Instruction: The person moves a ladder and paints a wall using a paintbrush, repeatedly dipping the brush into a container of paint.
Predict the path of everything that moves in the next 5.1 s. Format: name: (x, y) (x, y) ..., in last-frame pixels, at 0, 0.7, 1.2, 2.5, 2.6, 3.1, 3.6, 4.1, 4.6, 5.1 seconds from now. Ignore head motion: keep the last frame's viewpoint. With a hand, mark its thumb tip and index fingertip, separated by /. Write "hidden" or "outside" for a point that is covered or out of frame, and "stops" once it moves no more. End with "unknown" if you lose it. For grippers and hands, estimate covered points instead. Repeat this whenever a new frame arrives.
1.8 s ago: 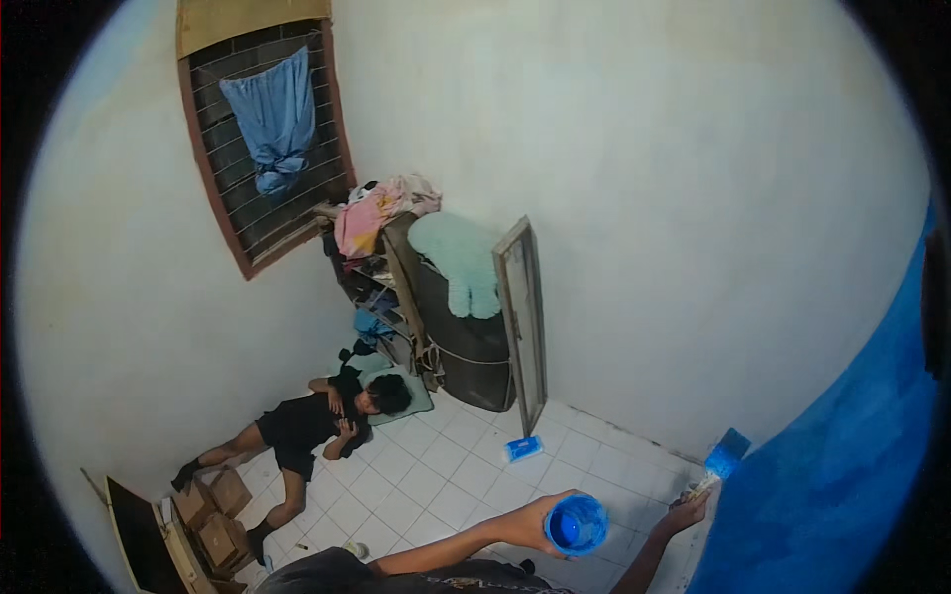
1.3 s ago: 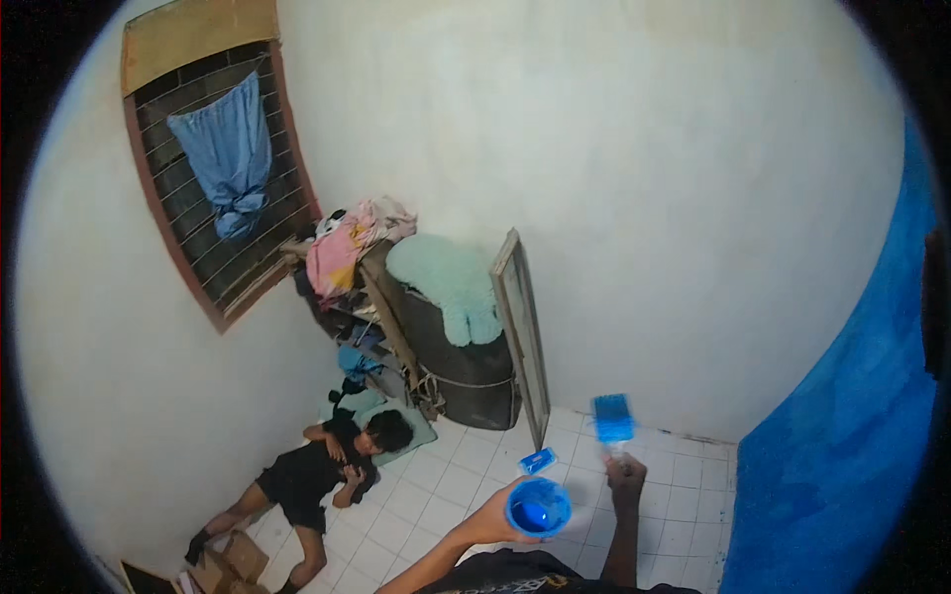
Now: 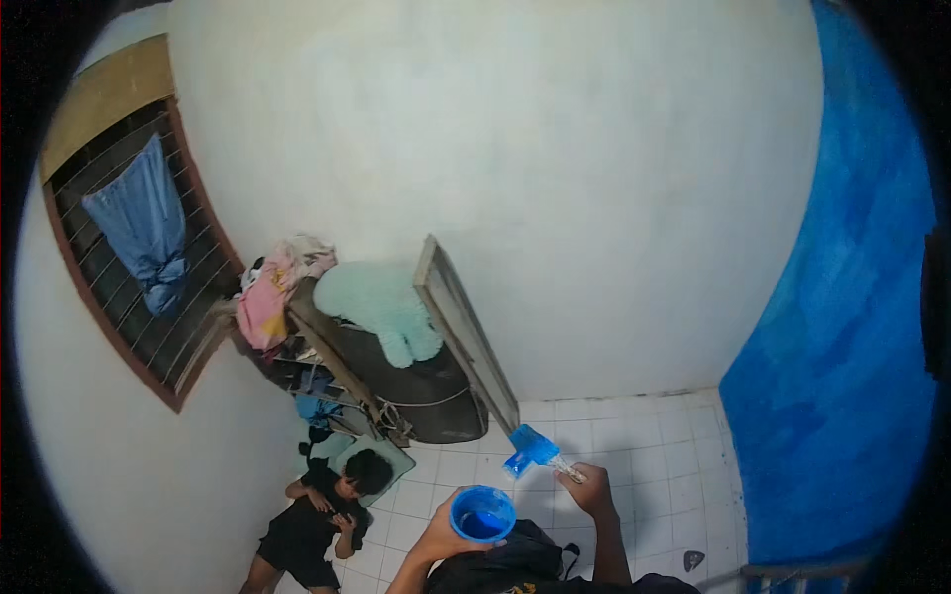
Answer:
cup of blue paint: (483, 515) (618, 466) (674, 436) (553, 484) (546, 492) (477, 538) (495, 546) (512, 552) (633, 583) outside
wide paintbrush: (544, 451) (692, 455) (712, 439) (662, 340) (651, 371) (567, 506) (572, 508) (609, 536) (699, 580) outside
left hand: (500, 546)/(487, 496) (626, 491)/(623, 453) (687, 449)/(687, 421) (580, 505)/(548, 467) (570, 517)/(543, 476) (485, 569)/(486, 523) unknown
right hand: (558, 474)/(569, 478) (696, 478)/(702, 490) (681, 465)/(696, 475) (663, 369)/(671, 384) (654, 401)/(660, 414) (569, 538)/(571, 542) (563, 539)/(563, 546) (593, 575)/(590, 583) outside outside

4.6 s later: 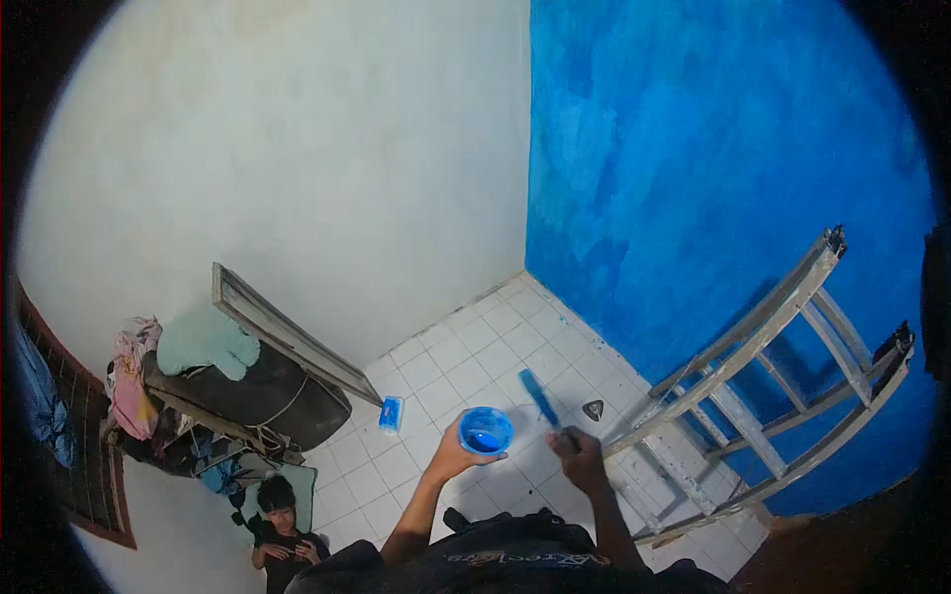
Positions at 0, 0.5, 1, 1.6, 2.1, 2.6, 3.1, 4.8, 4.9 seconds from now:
cup of blue paint: (484, 432) (565, 463) (558, 456) (559, 462) (559, 464) (564, 470) (555, 472) (671, 555) (679, 564)
wide paintbrush: (544, 404) (627, 405) (585, 399) (585, 406) (581, 410) (591, 410) (600, 410) (708, 572) (715, 576)
left hand: (502, 457)/(488, 416) (577, 491)/(568, 445) (574, 482)/(560, 438) (573, 490)/(562, 444) (573, 492)/(560, 448) (578, 495)/(564, 449) (570, 499)/(555, 452) (657, 573)/(683, 542) (665, 584)/(692, 552)
right hand: (552, 437)/(558, 447) (630, 434)/(635, 437) (600, 426)/(603, 425) (599, 432)/(604, 434) (596, 434)/(602, 436) (603, 435)/(605, 434) (596, 443)/(608, 453) (646, 581)/(682, 573) (651, 586)/(687, 579)

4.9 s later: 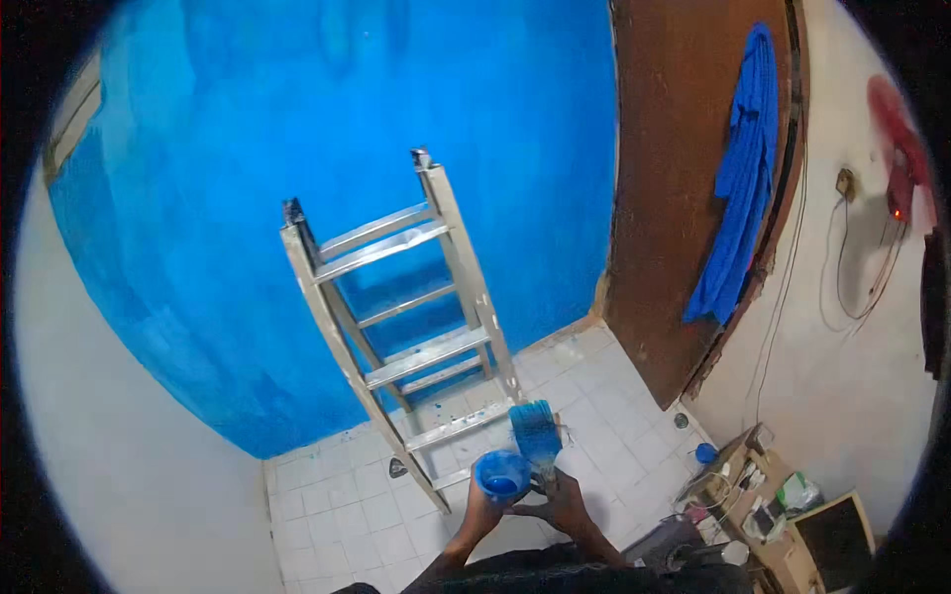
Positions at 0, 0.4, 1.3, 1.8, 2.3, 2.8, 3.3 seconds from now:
cup of blue paint: (502, 477) (619, 422) (667, 300) (646, 317) (651, 307) (638, 310) (628, 311)
wide paintbrush: (536, 441) (661, 393) (697, 271) (669, 283) (669, 274) (649, 279) (627, 279)
left hand: (522, 491)/(497, 460) (625, 459)/(600, 402) (657, 267)/(658, 291) (650, 224)/(672, 236) (658, 221)/(677, 231) (661, 225)/(679, 233) (689, 217)/(697, 217)
right hand: (510, 510)/(525, 469) (615, 440)/(632, 416) (664, 314)/(681, 294) (646, 332)/(669, 302) (650, 325)/(665, 295) (638, 323)/(645, 298) (633, 327)/(630, 298)

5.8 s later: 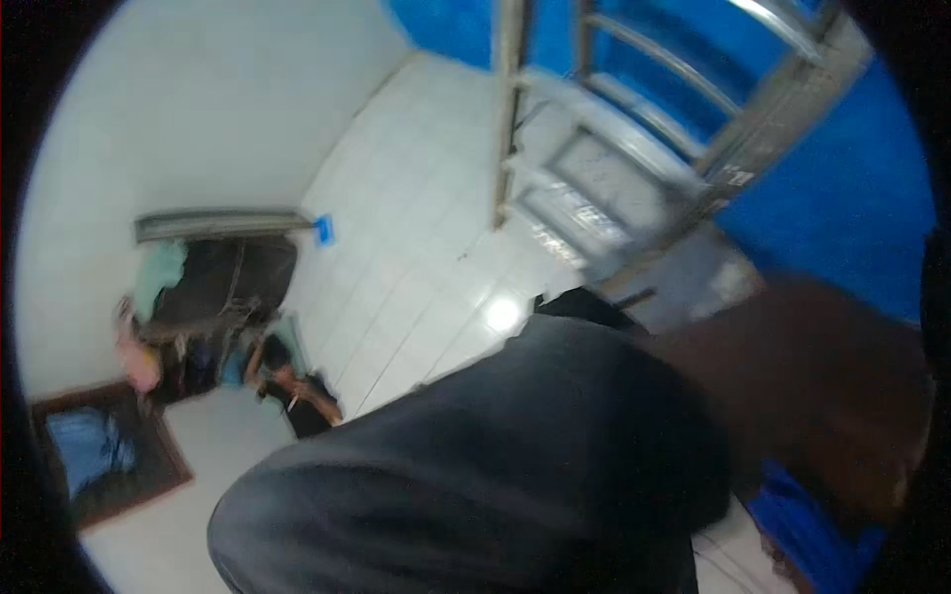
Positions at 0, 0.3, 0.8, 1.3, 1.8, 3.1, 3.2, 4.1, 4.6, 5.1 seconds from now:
cup of blue paint: hidden (709, 374) (758, 342) (751, 350) (792, 255) (795, 208) (799, 207) (818, 126) (773, 71) outside
wide paintbrush: hidden (760, 390) (809, 372) (792, 352) (816, 241) (817, 188) (822, 188) (828, 114) (789, 61) outside
folding aluminium ladder: (639, 141) (639, 141) (639, 141) (632, 64) (593, 64) (478, 216) (455, 227) (459, 250) stops
right hand: (698, 372)/(735, 369) (698, 384)/(733, 384) (743, 370)/(762, 363) (738, 359)/(759, 354) (782, 268)/(799, 251) (791, 224)/(802, 203) (796, 219)/(806, 201) (819, 139)/(824, 123) (778, 81)/(779, 68) (704, 12)/(704, 14)

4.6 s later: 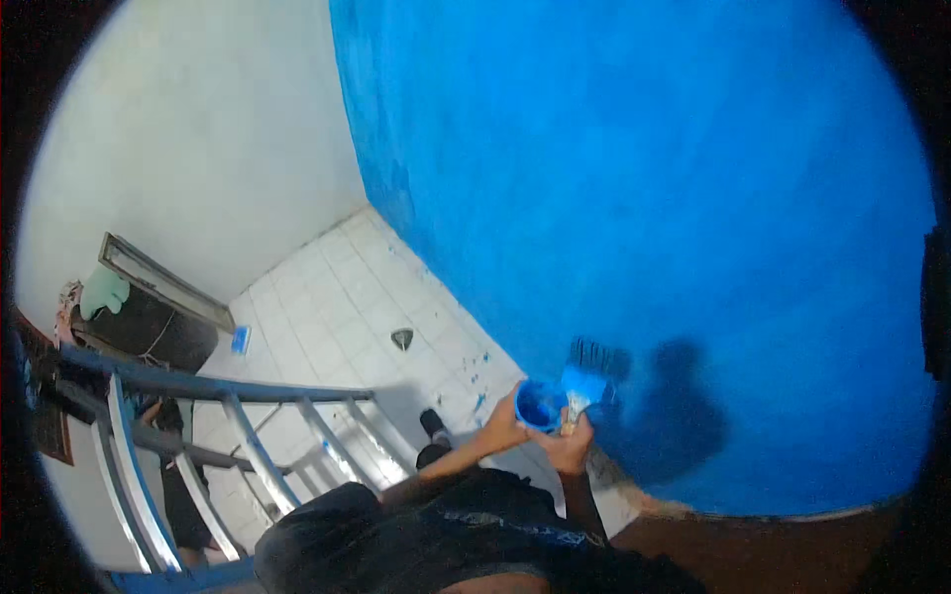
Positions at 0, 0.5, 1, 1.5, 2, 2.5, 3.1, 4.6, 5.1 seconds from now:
cup of blue paint: (539, 405) (392, 266) (301, 232) (266, 226) (266, 192) (296, 170) (373, 198) (339, 241) (301, 209)
wide paintbrush: (587, 385) (517, 269) (423, 217) (358, 209) (326, 195) (348, 202) (393, 294) (266, 324) (256, 282)
left hand: (550, 430)/(541, 384) (409, 283)/(393, 253) (318, 246)/(301, 229) (282, 236)/(272, 222) (275, 205)/(270, 189) (296, 184)/(302, 171) (355, 219)/(373, 205) (321, 247)/(354, 232) (294, 223)/(310, 198)
right hand: (529, 426)/(562, 395) (490, 301)/(496, 301) (409, 245)/(414, 255) (361, 233)/(368, 237) (324, 213)/(335, 221) (335, 215)/(343, 223) (366, 290)/(369, 301) (258, 304)/(258, 310) (246, 271)/(241, 282)

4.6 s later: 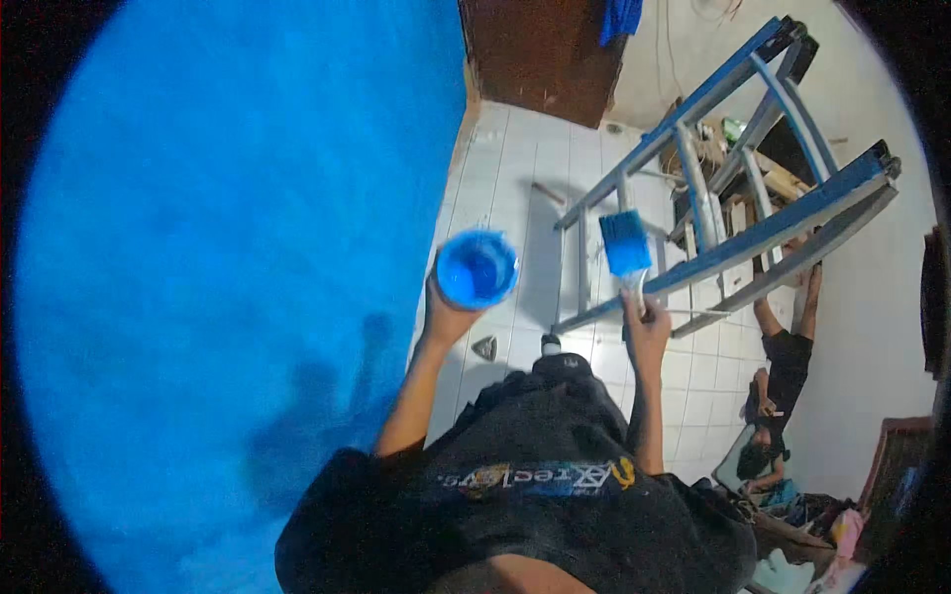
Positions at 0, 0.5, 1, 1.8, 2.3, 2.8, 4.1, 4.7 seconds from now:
cup of blue paint: (477, 269) (496, 252) (515, 255) (523, 305) (509, 311) (491, 310) (446, 330) (393, 318)
wide paintbrush: (627, 254) (618, 249) (584, 262) (537, 316) (517, 316) (521, 292) (505, 272) (469, 237)
left hand: (500, 299)/(454, 253) (518, 271)/(478, 213) (532, 275)/(501, 222) (548, 313)/(517, 274) (539, 322)/(503, 281) (510, 327)/(472, 281) (473, 345)/(430, 314) (423, 323)/(382, 311)
right hand: (626, 296)/(628, 310) (625, 301)/(641, 286) (642, 310)/(649, 280) (558, 334)/(550, 307) (531, 332)/(520, 305) (533, 299)/(538, 272) (539, 304)/(541, 325) (493, 257)/(498, 244)

